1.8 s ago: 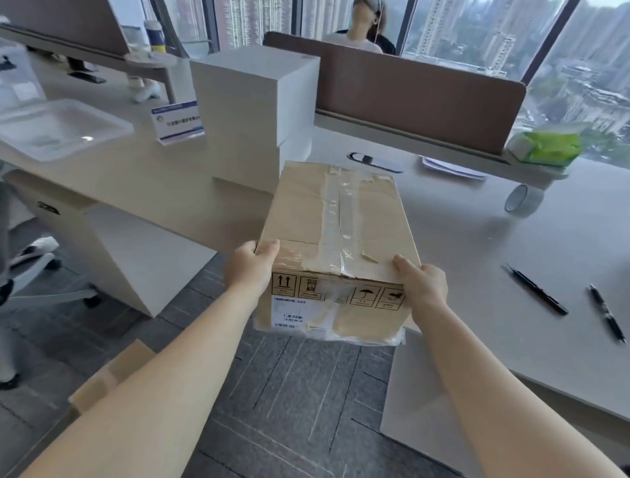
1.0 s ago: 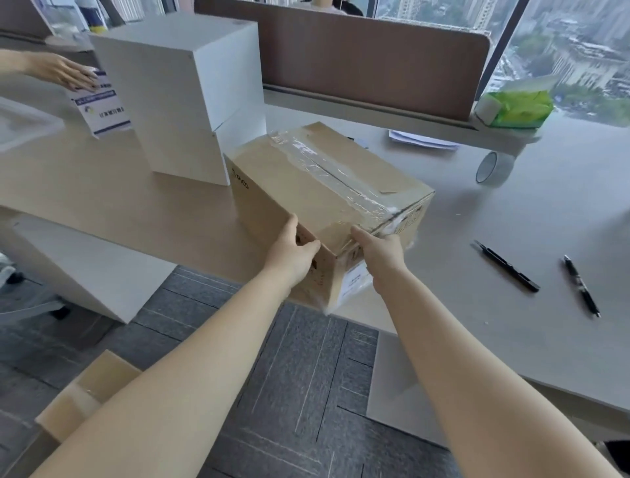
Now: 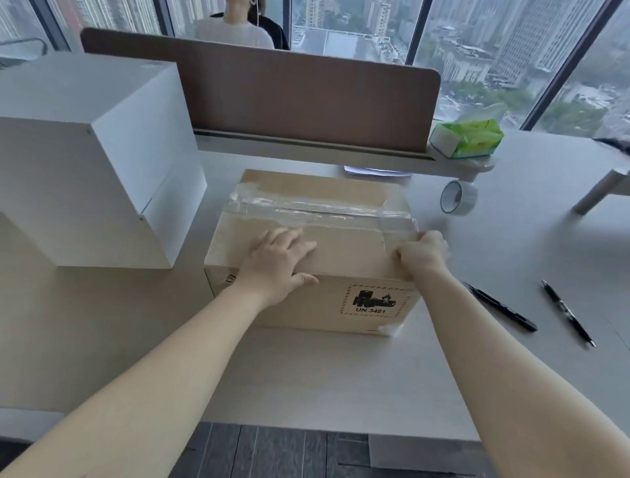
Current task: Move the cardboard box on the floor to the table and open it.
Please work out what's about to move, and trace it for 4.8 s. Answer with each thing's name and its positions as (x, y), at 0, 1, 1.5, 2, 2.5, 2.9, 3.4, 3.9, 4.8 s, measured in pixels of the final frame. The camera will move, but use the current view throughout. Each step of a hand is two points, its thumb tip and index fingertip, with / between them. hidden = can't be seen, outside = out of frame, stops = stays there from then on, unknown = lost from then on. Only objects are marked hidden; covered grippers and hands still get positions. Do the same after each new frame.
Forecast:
brown cardboard box: (315, 246) (312, 242) (317, 253) (335, 260) (336, 280) (331, 296) (327, 296) (333, 308) (342, 284)
left hand: (319, 271)/(316, 232) (290, 234)/(276, 248) (284, 286)/(280, 249) (299, 287)/(296, 281) (310, 239)/(301, 228) (310, 199)/(308, 161) (314, 182)/(317, 161) (327, 179)/(326, 179) (324, 190)/(328, 187)
right hand: (405, 249)/(418, 241) (429, 243)/(426, 275) (373, 288)/(368, 264) (392, 299)/(378, 295) (393, 235)/(391, 235) (411, 200)/(409, 178) (374, 186)/(369, 172) (386, 182)/(375, 183) (376, 202)/(361, 194)

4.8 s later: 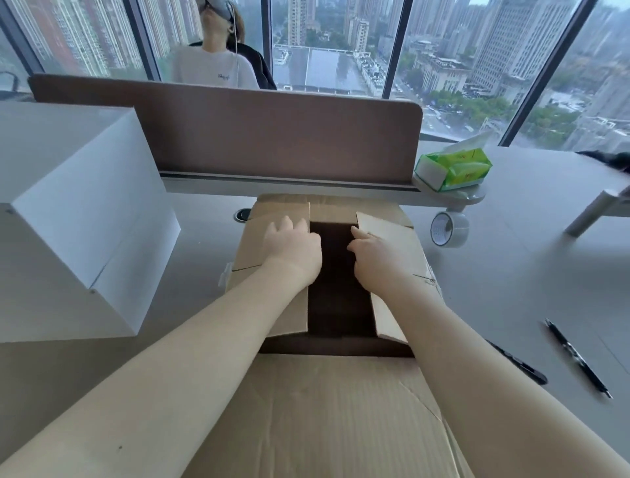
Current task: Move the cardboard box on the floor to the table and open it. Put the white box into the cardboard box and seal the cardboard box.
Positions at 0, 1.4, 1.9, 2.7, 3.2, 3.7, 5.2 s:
brown cardboard box: (333, 320) (322, 325) (327, 304) (346, 276) stops
white box with label: (64, 197) (64, 197) (64, 197) (60, 189) (72, 189) (67, 187) (112, 176)
left hand: (301, 247)/(306, 240) (236, 274)/(234, 236) (228, 253)/(209, 240) (44, 211)/outside outside outside outside
right hand: (361, 256)/(344, 244) (427, 280)/(430, 261) (359, 243)/(363, 235) (164, 218)/(176, 207) (119, 206)/(139, 197) (93, 149)/(119, 169) (157, 139)/(182, 167)

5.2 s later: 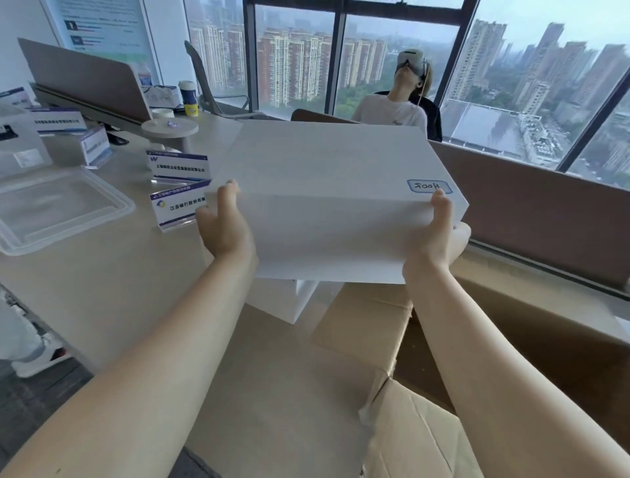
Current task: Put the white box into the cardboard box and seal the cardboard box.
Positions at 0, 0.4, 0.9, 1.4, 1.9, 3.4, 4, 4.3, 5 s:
brown cardboard box: (482, 365) (482, 365) (482, 365) (482, 365) (482, 365) (474, 384) (483, 389) (484, 392) (475, 365)
white box with label: (335, 197) (455, 254) (555, 332) (550, 348) (523, 361) (514, 343) stops
left hand: (229, 181)/(228, 195) (346, 227)/(331, 241) (478, 304)/(440, 297) (489, 336)/(449, 328) (470, 355)/(436, 346) (384, 332)/(387, 337) (545, 465)/(500, 392) (545, 473)/(497, 405) outside/(530, 427)
right hand: (433, 191)/(432, 216) (629, 285)/(629, 314) outside outside outside (553, 436)/(555, 423) outside outside outside

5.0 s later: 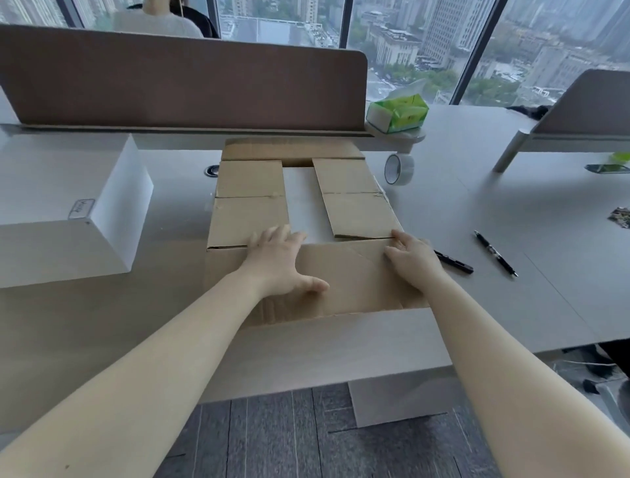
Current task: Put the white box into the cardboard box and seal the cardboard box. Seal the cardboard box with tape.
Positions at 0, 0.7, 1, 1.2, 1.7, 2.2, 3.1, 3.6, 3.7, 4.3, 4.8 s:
brown cardboard box: (310, 232) (319, 242) (317, 235) (310, 225) (302, 223) (310, 227) (306, 214) (307, 232) (304, 234) (296, 230) (296, 230)
left hand: (328, 282)/(306, 227) (322, 263)/(296, 262) (301, 232)/(290, 206) (293, 228)/(287, 193) (292, 219)/(283, 225) (286, 144)/(279, 140) (290, 113)/(285, 96) (309, 187)/(297, 183) (308, 194)/(298, 187) (375, 140)/(370, 141) (402, 144)/(399, 146)
right hand: (389, 245)/(391, 227) (447, 240)/(442, 245) (421, 223)/(410, 209) (386, 227)/(373, 201) (360, 215)/(354, 223) (355, 144)/(358, 145) (363, 97)/(369, 111) (366, 180)/(360, 180) (365, 184)/(360, 186) (431, 159)/(426, 165) (414, 159)/(410, 165)

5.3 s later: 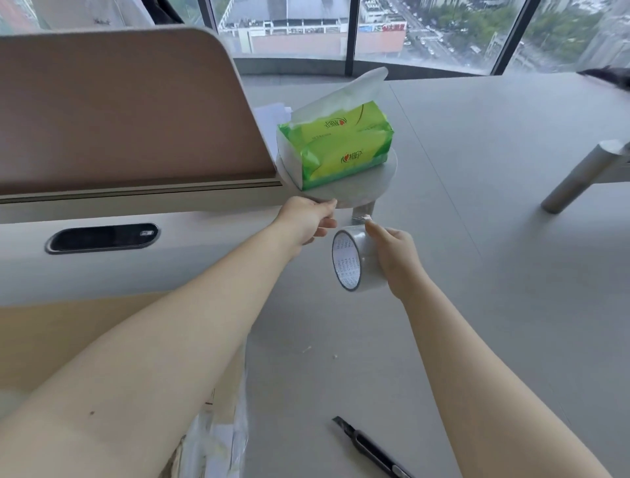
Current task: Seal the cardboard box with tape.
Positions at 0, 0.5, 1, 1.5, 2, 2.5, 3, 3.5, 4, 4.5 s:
roll of clear tape: (358, 258) (369, 259) (371, 259) (243, 246) outside outside outside outside outside outside
left hand: (335, 198)/(334, 214) (356, 193)/(348, 204) (359, 182)/(365, 188) (194, 159)/(164, 157) outside outside outside outside outside outside
right hand: (361, 222)/(359, 238) (371, 219)/(367, 244) (376, 218)/(373, 236) (220, 182)/(245, 211) outside outside outside outside outside outside

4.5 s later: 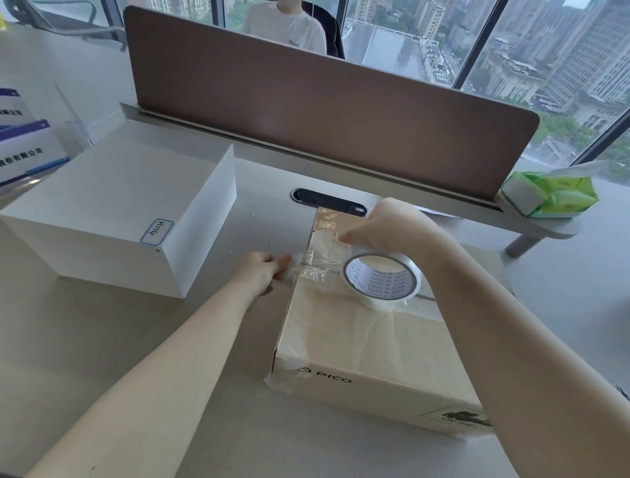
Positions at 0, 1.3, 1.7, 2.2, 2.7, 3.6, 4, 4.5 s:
roll of clear tape: (381, 273) (384, 267) (431, 278) (438, 285) (476, 290) (490, 288) (486, 289) (561, 329)
left hand: (290, 253)/(278, 270) (305, 255)/(290, 255) (297, 250)/(292, 268) (343, 259)/(333, 230) (348, 260)/(332, 229) (364, 246)/(350, 218) (394, 253)/(380, 228) (397, 255)/(382, 227)
right hand: (341, 237)/(370, 243) (382, 232)/(385, 262) (397, 236)/(446, 248) (463, 254)/(433, 270) (476, 258)/(472, 278) (485, 250)/(503, 279) (495, 259)/(496, 279) (517, 276)/(570, 302)

